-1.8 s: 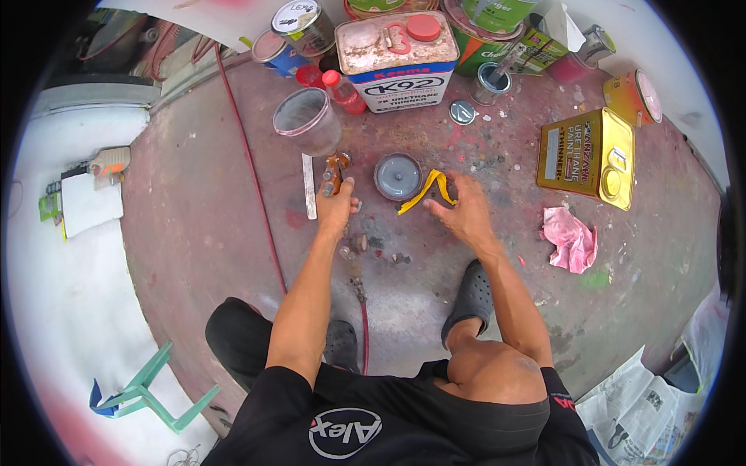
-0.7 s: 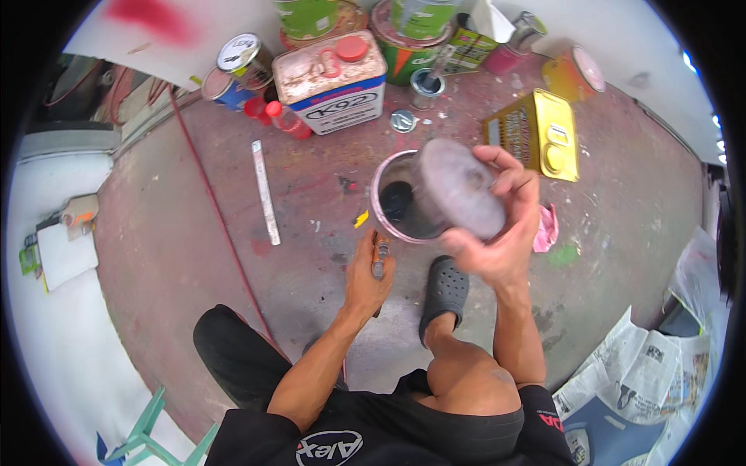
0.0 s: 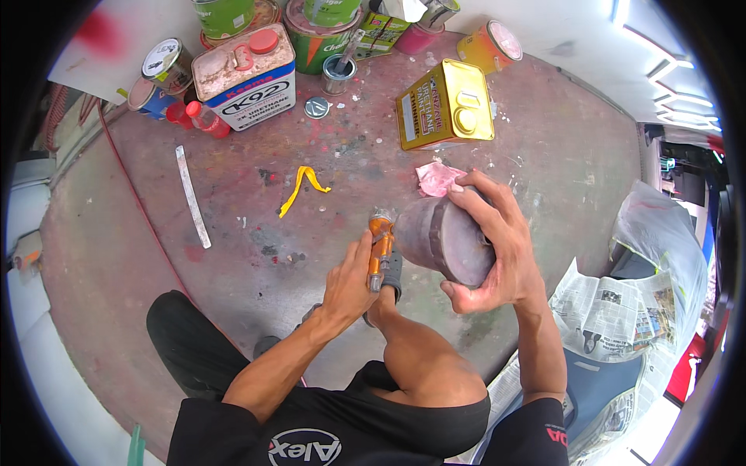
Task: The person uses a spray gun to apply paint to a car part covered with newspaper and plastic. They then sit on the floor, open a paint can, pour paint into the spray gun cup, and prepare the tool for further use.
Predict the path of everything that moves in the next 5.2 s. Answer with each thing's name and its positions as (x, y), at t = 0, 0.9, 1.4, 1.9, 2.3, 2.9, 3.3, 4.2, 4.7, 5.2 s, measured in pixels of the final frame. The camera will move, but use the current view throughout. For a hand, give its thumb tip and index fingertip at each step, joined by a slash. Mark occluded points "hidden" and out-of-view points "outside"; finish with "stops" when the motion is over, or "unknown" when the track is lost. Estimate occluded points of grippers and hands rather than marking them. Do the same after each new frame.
orange spray gun with translucent cup: (382, 231) (386, 238) (386, 242) (379, 234) (338, 211) (214, 188) (216, 190) (215, 182) stops
round gray plastic cup lid: (465, 241) (473, 265) (461, 264) (415, 267) (315, 205) (172, 140) (167, 150) (174, 140) stops
small metal paint can: (338, 73) (338, 73) (338, 73) (338, 73) (338, 73) (338, 73) (338, 73) (337, 74) (334, 113) (336, 127)
small green and white can lid: (317, 107) (317, 107) (317, 107) (317, 107) (317, 107) (317, 107) (317, 107) (333, 129) (382, 193) (391, 185)
shiny metal stirring stick: (349, 51) (349, 51) (349, 51) (349, 51) (349, 51) (349, 51) (349, 51) (348, 52) (343, 94) (355, 90)
red air hose: (152, 239) (158, 244) (159, 246) (161, 247) (166, 250) (316, 338) (317, 333) stops
left hand: (376, 275)/(365, 229) (380, 284)/(368, 237) (376, 284)/(369, 237) (374, 282)/(361, 233) (347, 248)/(320, 210) (224, 196)/(224, 199) (234, 195)/(231, 206) (351, 86)/(312, 68) (347, 122)/(316, 106) (365, 115)/(348, 92)
right hand: (450, 284)/(451, 195) (463, 297)/(457, 227) (445, 295)/(460, 205) (423, 288)/(440, 197) (336, 233)/(354, 135) (346, 205)/(363, 178) (319, 139)/(334, 120) (320, 143)/(334, 122) (381, 207)/(361, 198) (390, 199)/(376, 183)

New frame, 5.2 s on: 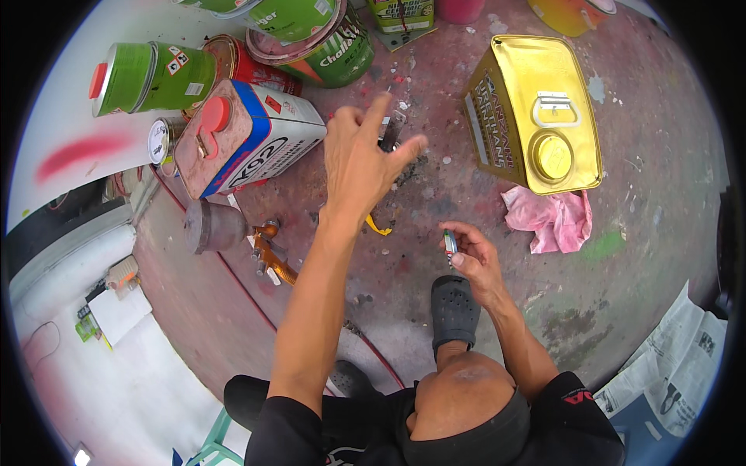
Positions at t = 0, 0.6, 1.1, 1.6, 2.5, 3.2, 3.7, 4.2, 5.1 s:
small metal paint can: (386, 137) (386, 137) (386, 137) (386, 137) (386, 137) (392, 158) (392, 159) (386, 160) (381, 160)
small green and white can lid: (450, 245) (448, 227) (450, 215) (451, 204) (370, 164) (383, 155) (379, 158) stops
shiny metal stirring stick: (386, 107) (370, 189) (365, 200) (368, 192) (344, 226) (343, 220) (352, 165) (347, 174) (538, 228)
crumpled pink rag: (550, 219) (550, 219) (550, 219) (550, 219) (550, 219) (550, 219) (550, 219) (550, 219) (528, 251)
left hand: (409, 140)/(377, 112) (364, 240)/(354, 218) (358, 250)/(354, 227) (355, 252)/(350, 229) (352, 266)/(361, 254) (357, 256)/(365, 247) (383, 150)/(383, 166) (371, 153)/(385, 159) (511, 259)/(512, 258)
right hand: (451, 259)/(442, 225) (450, 238)/(458, 207) (445, 230)/(468, 202) (444, 224)/(468, 200) (381, 180)/(385, 158) (385, 141)/(401, 129) (386, 145)/(401, 149) (377, 146)/(400, 143) (539, 250)/(526, 240)

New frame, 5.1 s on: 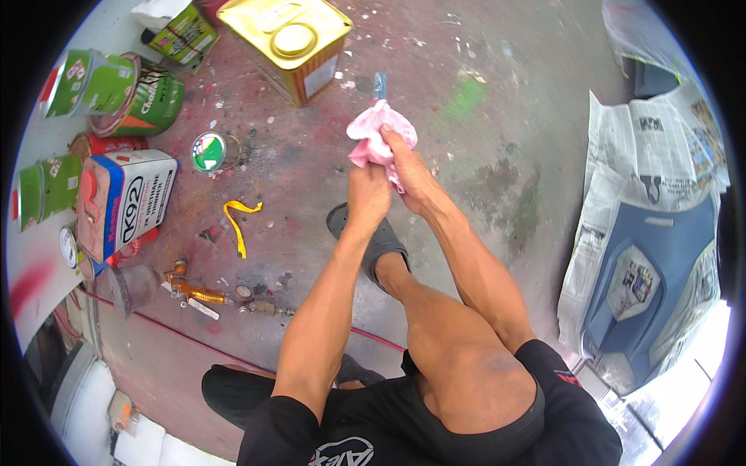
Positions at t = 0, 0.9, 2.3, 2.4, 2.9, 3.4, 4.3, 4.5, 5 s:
shiny metal stirring stick: (380, 116) (400, 213) (220, 164) (213, 162) (277, 154) (360, 197) (287, 225) (181, 223) (103, 226)
crumpled pink rag: (381, 137) (471, 125) (368, 99) (374, 102) (361, 112) (361, 169) (360, 114) stops
left hand: (375, 156)/(381, 158) (387, 242)/(390, 250) (208, 210)/(196, 200) (229, 206)/(221, 199) (295, 194)/(299, 203) (373, 226)/(367, 221) (310, 261)/(324, 263) (215, 262)/(216, 258) (149, 283)/(163, 266)
right hand: (388, 129)/(380, 134) (465, 116)/(452, 118) (360, 128)/(406, 106) (363, 128)/(407, 106) (365, 104)/(374, 89) (351, 143)/(350, 152) (290, 230)/(295, 241) (300, 202)/(299, 211) (313, 201)/(313, 193)

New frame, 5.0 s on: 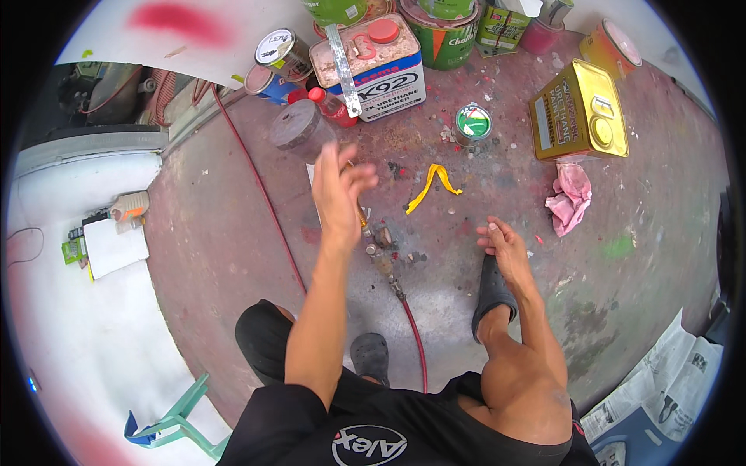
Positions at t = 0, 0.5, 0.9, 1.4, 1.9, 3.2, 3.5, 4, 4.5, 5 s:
orange spray gun with translucent cup: (317, 157) (338, 184) (270, 215) (148, 302) (149, 309) (191, 324) (191, 328) stops
round gray plastic cup lid: (293, 123) (285, 138) (200, 202) (112, 353) (109, 343) (148, 347) (150, 355) (159, 371) (159, 372) (148, 355)
red air hose: (418, 344) (419, 355) (380, 366) (260, 366) (266, 393) (280, 337) (277, 338) (281, 335) (278, 325) (273, 322)
left hand: (327, 150)/(339, 152) (355, 209)/(339, 202) (292, 231)/(288, 220) (149, 300)/(165, 295) (155, 309)/(168, 309) (198, 322)/(205, 326) (195, 324)/(204, 325) (196, 334)/(204, 331) stops
right hand: (491, 223)/(487, 217) (490, 237)/(487, 236) (492, 234)/(491, 232) (542, 212)/(526, 188) (313, 378)/(299, 349) (381, 326)/(366, 321) (380, 334)/(361, 323) (388, 326)/(370, 319) (381, 329)/(362, 321) (368, 327)/(356, 320)

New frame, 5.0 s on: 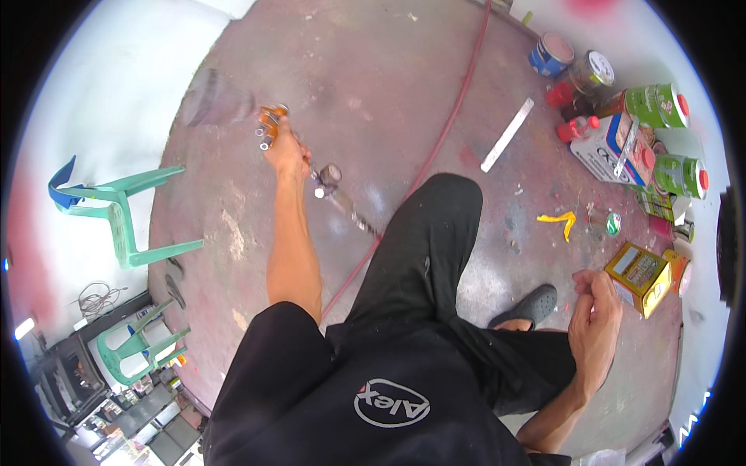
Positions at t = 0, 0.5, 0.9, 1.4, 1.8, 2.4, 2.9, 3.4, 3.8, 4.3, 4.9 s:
orange spray gun with translucent cup: (269, 118) (276, 124) (279, 150) (237, 187) (232, 186) (233, 165) (219, 165) (228, 163) (237, 164) (254, 157) (309, 92)
round gray plastic cup lid: (198, 98) (196, 127) (189, 190) (157, 232) (161, 215) (155, 189) (134, 211) (149, 190) (168, 179) (178, 167) (204, 86)
red air hose: (410, 195) (413, 193) (439, 192) (431, 169) (436, 161) (392, 223) (391, 222) (387, 221) (393, 222) (388, 226) (442, 322)
left hand: (277, 118)/(286, 134) (286, 126)/(295, 137) (276, 157)/(291, 164) (249, 191)/(260, 192) (242, 183)/(256, 186) (242, 164)/(258, 172) (226, 169)/(244, 178) (246, 158)/(258, 174) (258, 161)/(265, 171) (266, 158)/(278, 168) (313, 101)/(330, 93)
right hand: (589, 292)/(583, 282) (576, 279)/(570, 268) (346, 202)/(348, 197) (304, 220)/(303, 218) (374, 184)/(380, 173) (510, 220)/(498, 210) (516, 219)/(506, 210) (515, 217)/(505, 208) (518, 219)/(509, 208) (515, 222)/(507, 210) (553, 363)/(579, 327)

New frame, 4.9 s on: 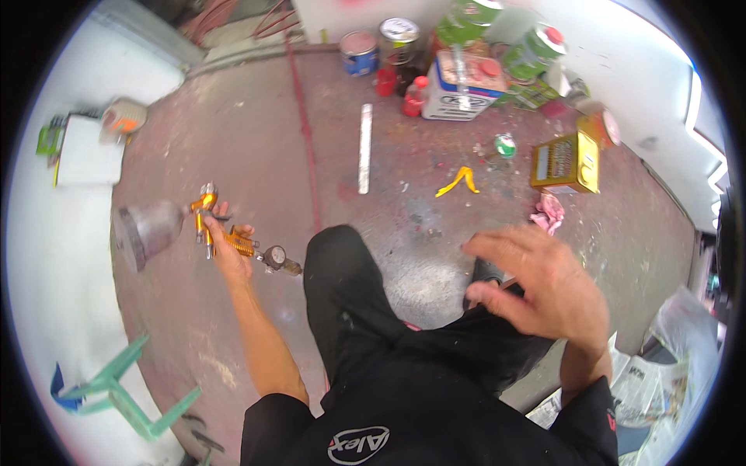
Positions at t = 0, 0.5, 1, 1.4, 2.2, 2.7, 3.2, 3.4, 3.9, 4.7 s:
orange spray gun with translucent cup: (202, 209) (431, 146) (531, 211) (545, 226) (546, 228) (545, 213) (514, 207) (496, 190) stops
round gray plastic cup lid: (128, 239) (430, 91) (560, 212) (593, 215) (523, 163) (454, 157) (467, 153) stops
red air hose: (408, 325) (463, 261) (494, 272) (534, 266) (526, 271) (534, 262) (475, 290) (471, 292) (463, 296) (490, 271)
left hand: (207, 215)/(218, 201) (442, 152)/(430, 153) (525, 237)/(523, 192) (547, 233)/(586, 231) (501, 133)/(512, 149) (441, 149)/(421, 154) (486, 224)/(488, 199) (492, 206)/(479, 186) (489, 203)/(474, 187) (495, 108)/(471, 81)
right hand: (477, 287)/(475, 244) (511, 227)/(517, 201) (521, 216)/(533, 208) (517, 225)/(548, 200) (517, 235)/(553, 214) (522, 211)/(542, 197) (517, 205)/(532, 190) (515, 214)/(521, 208) (530, 218)/(519, 219) (544, 232)/(546, 223)

